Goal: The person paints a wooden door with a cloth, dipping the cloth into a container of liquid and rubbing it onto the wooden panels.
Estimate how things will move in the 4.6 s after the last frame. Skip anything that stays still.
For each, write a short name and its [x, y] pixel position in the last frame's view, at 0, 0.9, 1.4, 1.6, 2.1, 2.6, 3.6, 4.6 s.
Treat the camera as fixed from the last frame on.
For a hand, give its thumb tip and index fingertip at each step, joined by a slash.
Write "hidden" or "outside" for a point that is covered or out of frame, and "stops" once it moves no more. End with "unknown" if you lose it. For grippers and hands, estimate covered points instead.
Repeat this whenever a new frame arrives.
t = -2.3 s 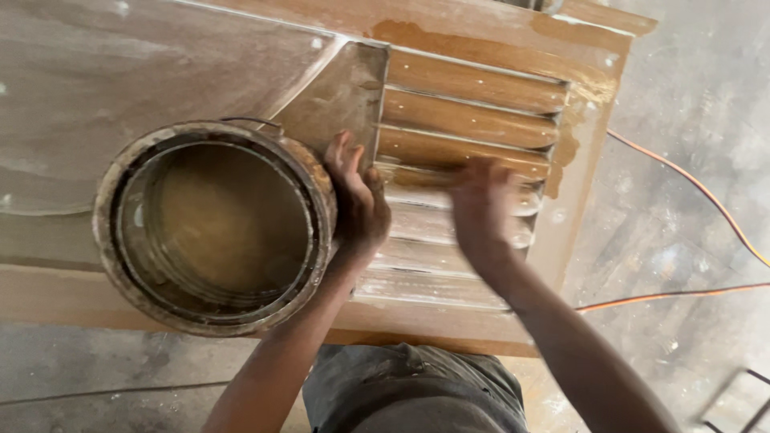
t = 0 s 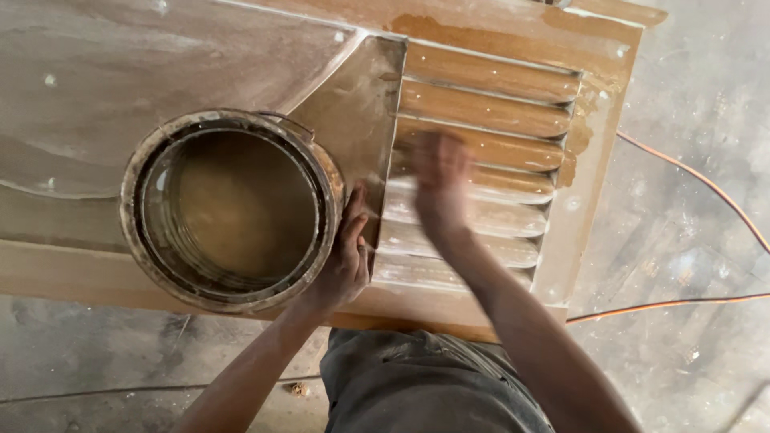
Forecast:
brown stained cloth: [428, 149] [477, 186] [487, 188] [527, 188] [498, 194] [507, 194] [537, 186] [565, 242]
left hand: [361, 234]/[365, 207] [392, 191]/[390, 166] [395, 193]/[391, 164] [394, 196]/[393, 169] [387, 226]/[393, 202] [374, 242]/[382, 236] [382, 239]/[389, 239] [386, 236]/[398, 232]
right hand: [440, 177]/[422, 138] [490, 209]/[481, 190] [497, 203]/[493, 178] [526, 204]/[518, 180] [499, 207]/[499, 195] [488, 193]/[481, 186] [542, 203]/[523, 183] [574, 251]/[566, 232]

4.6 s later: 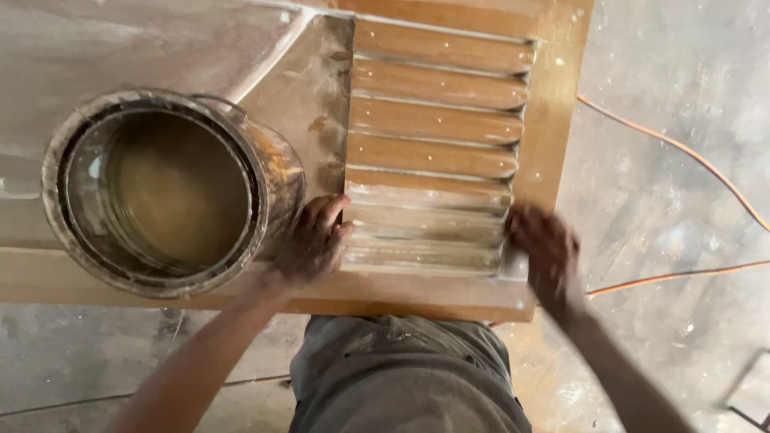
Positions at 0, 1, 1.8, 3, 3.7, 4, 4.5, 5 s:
brown stained cloth: [520, 226] [459, 206] [452, 214] [325, 171] [506, 207] [333, 194] [505, 212] [416, 235]
left hand: [340, 230]/[348, 225] [337, 236]/[343, 228] [334, 233]/[341, 223] [310, 257]/[313, 252] stops
right hand: [530, 234]/[518, 216] [454, 228]/[453, 214] [466, 221]/[451, 213] [315, 193]/[313, 182] [506, 219]/[490, 205] [353, 206]/[330, 190] [512, 228]/[498, 214] [409, 243]/[397, 233]

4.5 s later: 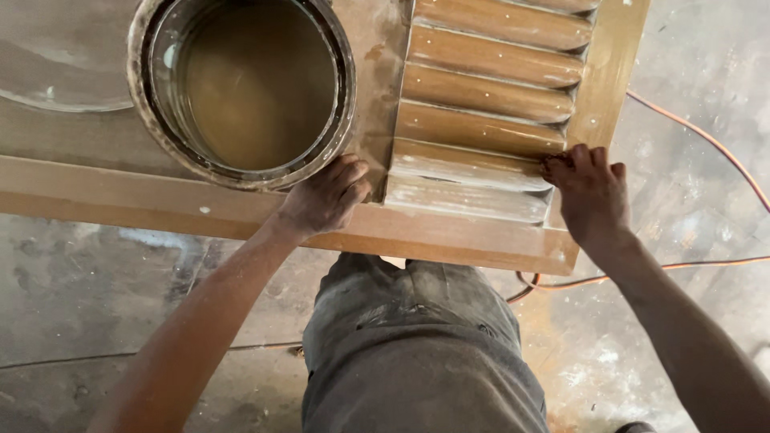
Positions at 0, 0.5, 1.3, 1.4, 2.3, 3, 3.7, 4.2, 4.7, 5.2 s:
brown stained cloth: [558, 168] [471, 181] [509, 194] [491, 184] [505, 194] [491, 193] [480, 192] [551, 228] [548, 219] [375, 194]
left hand: [360, 192]/[363, 187] [363, 194]/[366, 190] [356, 189]/[361, 185] [355, 188]/[361, 186] [355, 196]/[362, 190] [329, 208]/[332, 205] [328, 207]/[332, 204] [336, 207]/[343, 197] [330, 205]/[342, 203] [323, 207]/[328, 206]
right hand: [564, 184]/[550, 170] [462, 189]/[452, 178] [508, 212]/[502, 188] [493, 204]/[487, 176] [497, 199]/[484, 193] [483, 195]/[474, 188] [485, 203]/[462, 182] [543, 239]/[534, 229] [539, 226]/[542, 223] [383, 214]/[357, 185]

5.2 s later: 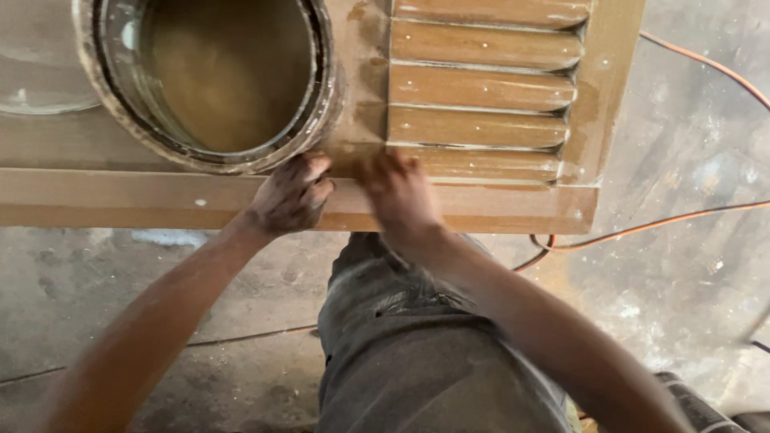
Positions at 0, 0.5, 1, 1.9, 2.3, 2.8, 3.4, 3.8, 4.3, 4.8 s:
brown stained cloth: [375, 171] [562, 176] [374, 174] [166, 17] outside [267, 30] [317, 33] [490, 161] [444, 175] [417, 169]
left hand: [324, 187]/[328, 184] [333, 187]/[341, 183] [333, 185]/[336, 186] [320, 171]/[331, 170] [321, 176]/[329, 163] [324, 175]/[334, 159] [330, 173]/[338, 157] [325, 183]/[341, 160] [316, 182]/[329, 168] [321, 184]/[330, 180]
right hand: [386, 191]/[357, 163] [559, 183]/[573, 159] [375, 189]/[353, 182] [240, 20]/outside [234, 20]/outside [294, 76]/[232, 48] [359, 71]/[292, 57] [494, 178]/[466, 158] [434, 181]/[432, 177] [409, 188]/[415, 177]

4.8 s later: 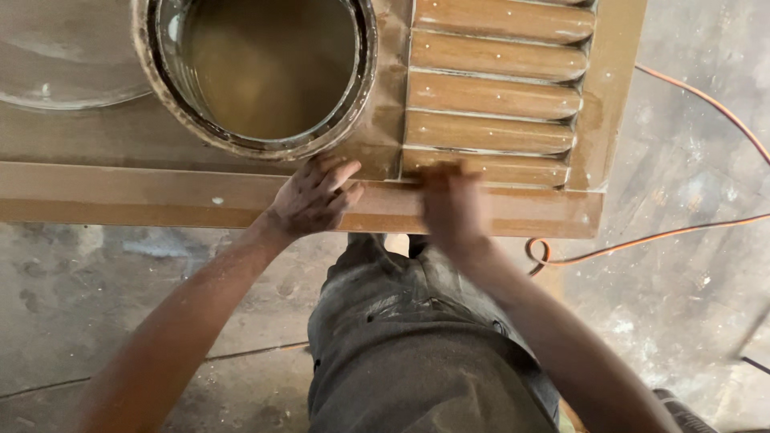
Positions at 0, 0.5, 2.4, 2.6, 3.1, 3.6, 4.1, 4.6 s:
brown stained cloth: [438, 177] [553, 190] [581, 173] [593, 237] [623, 224] [495, 133] outside outside
metal paint can: [255, 48] [255, 48] [255, 48] [255, 48] [255, 48] [246, 30] [198, 19] outside
left hand: [347, 191]/[359, 186] [346, 187]/[364, 182] [403, 157]/[414, 140] [403, 154]/[420, 135] [382, 186]/[387, 169] [196, 121]/[191, 97] outside outside
right hand: [430, 195]/[435, 184] [549, 194]/[532, 184] [637, 184]/[607, 155] [601, 257]/[573, 236] [667, 224]/[644, 197] [493, 154]/[512, 112] outside outside

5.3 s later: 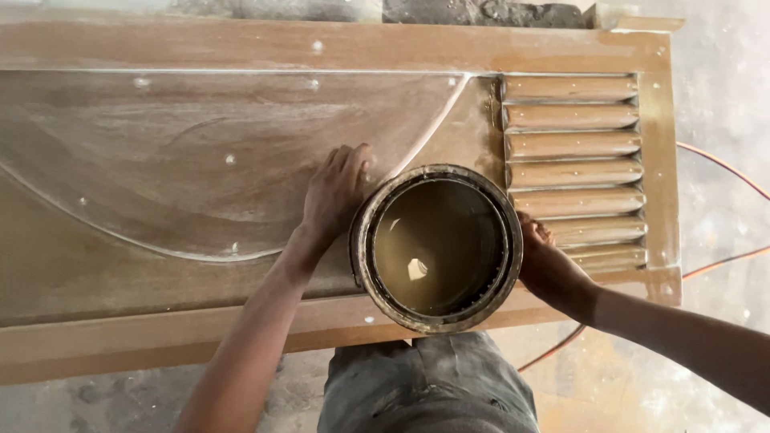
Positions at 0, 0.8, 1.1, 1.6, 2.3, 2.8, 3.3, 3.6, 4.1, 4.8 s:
brown stained cloth: [532, 231] [531, 231] [524, 214] [527, 236] [530, 277] [487, 76] [476, 171] [473, 86] [449, 91] [504, 71]
left hand: [360, 160]/[363, 147] [373, 165]/[368, 148] [373, 168]/[368, 154] [367, 167]/[362, 152] [371, 176]/[368, 164] [369, 174]/[363, 158] [361, 168]/[358, 158] stops
right hand: [543, 239]/[526, 224] [527, 263]/[522, 254] [521, 239]/[507, 228] [520, 262]/[505, 257] [522, 301]/[506, 278] [499, 88]/[495, 72] [466, 180]/[473, 159] [478, 92]/[477, 84] [452, 89]/[463, 80] [512, 73]/[504, 62]

